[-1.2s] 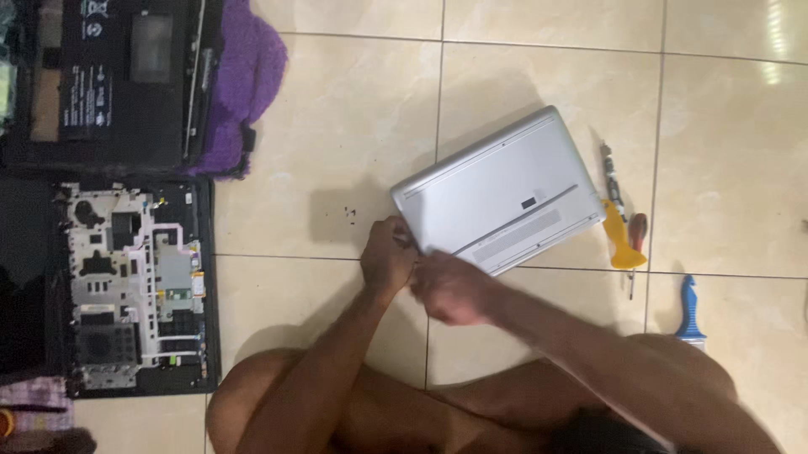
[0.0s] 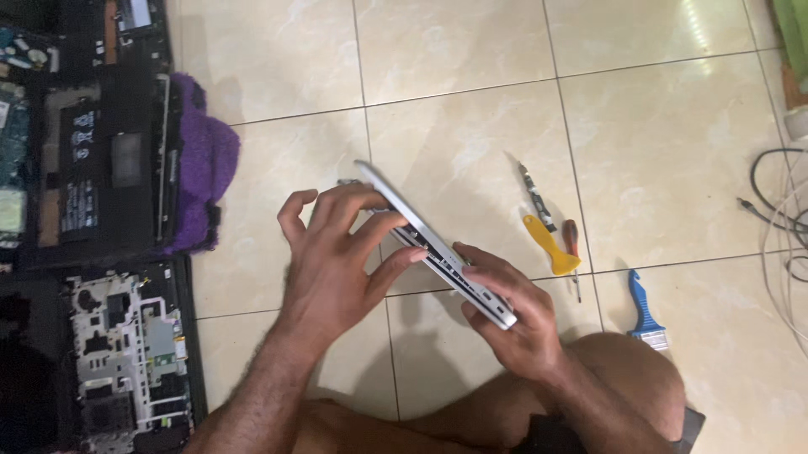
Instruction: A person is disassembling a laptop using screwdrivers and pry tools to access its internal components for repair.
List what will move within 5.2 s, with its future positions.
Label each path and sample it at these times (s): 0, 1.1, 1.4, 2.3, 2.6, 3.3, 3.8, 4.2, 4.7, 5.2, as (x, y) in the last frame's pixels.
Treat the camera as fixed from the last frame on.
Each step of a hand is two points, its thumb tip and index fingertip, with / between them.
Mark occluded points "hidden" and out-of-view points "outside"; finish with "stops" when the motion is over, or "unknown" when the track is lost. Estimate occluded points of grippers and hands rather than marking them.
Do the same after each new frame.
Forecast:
silver laptop: (436, 252) (448, 241) (452, 239) (440, 237) (457, 239) (450, 281) (407, 315) (354, 322) (361, 323) (435, 301)
silver laptop bottom cover: (436, 237) (451, 226) (455, 225) (440, 216) (459, 224) (451, 256) (413, 286) (361, 318) (366, 318) (434, 286)
yellow plastic pry tool: (550, 246) (589, 188) (509, 292) (464, 300) (568, 284) (532, 377) (504, 331) (428, 364) (441, 346) (543, 275)
left hand: (425, 250)/(403, 224) (428, 222)/(392, 236) (430, 219)/(393, 237) (446, 222)/(399, 239) (449, 221)/(400, 240) (460, 269)/(413, 258) (382, 277)/(377, 289) (255, 334)/(289, 339) (263, 340)/(299, 339) (407, 288)/(386, 291)
right hand: (463, 305)/(466, 274) (578, 220)/(581, 206) (505, 279)/(508, 252) (470, 261)/(485, 269) (577, 247)/(569, 253) (514, 342)/(513, 328) (486, 333)/(470, 327) (415, 364)/(397, 364) (431, 350)/(407, 352) (525, 284)/(509, 275)

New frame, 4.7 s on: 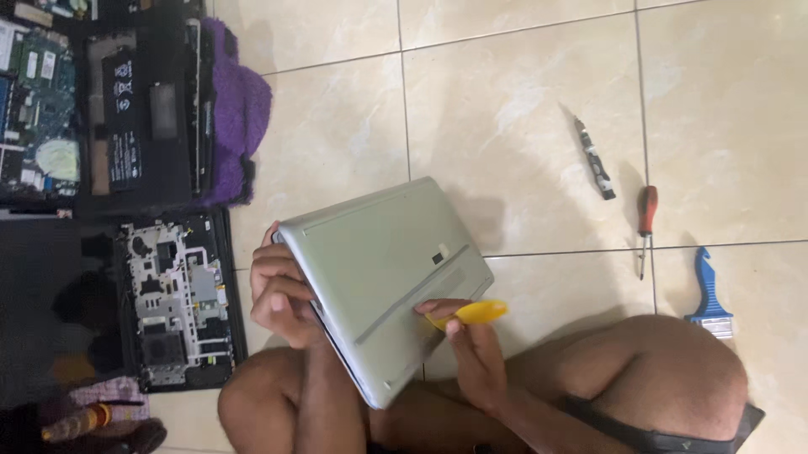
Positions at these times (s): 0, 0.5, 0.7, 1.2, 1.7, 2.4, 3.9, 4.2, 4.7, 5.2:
silver laptop: (381, 285) (460, 268) (435, 307) (435, 243) (431, 262) (428, 256) (421, 318) (414, 320) (421, 273) (440, 232)
silver laptop bottom cover: (388, 281) (461, 252) (435, 295) (435, 229) (430, 250) (426, 243) (471, 163) (472, 152) (531, 70) (736, 40)
yellow plastic pry tool: (467, 314) (590, 246) (593, 284) (597, 181) (485, 351) (531, 258) (595, 93) (557, 132) (653, 73) outside
left hand: (277, 297)/(318, 298) (428, 253)/(406, 255) (423, 306)/(381, 325) (412, 241)/(360, 283) (416, 259)/(365, 307) (416, 265)/(369, 305) (379, 304)/(370, 320) (331, 314)/(340, 318) (339, 292)/(335, 274) (357, 201)/(361, 217)
right hand: (455, 318)/(431, 317) (567, 256)/(549, 244) (570, 281)/(552, 271) (559, 189)/(538, 177) (487, 303)/(482, 290) (560, 234)/(540, 219) (599, 115)/(587, 118) (566, 124)/(531, 111) (573, 81)/(606, 59) outside

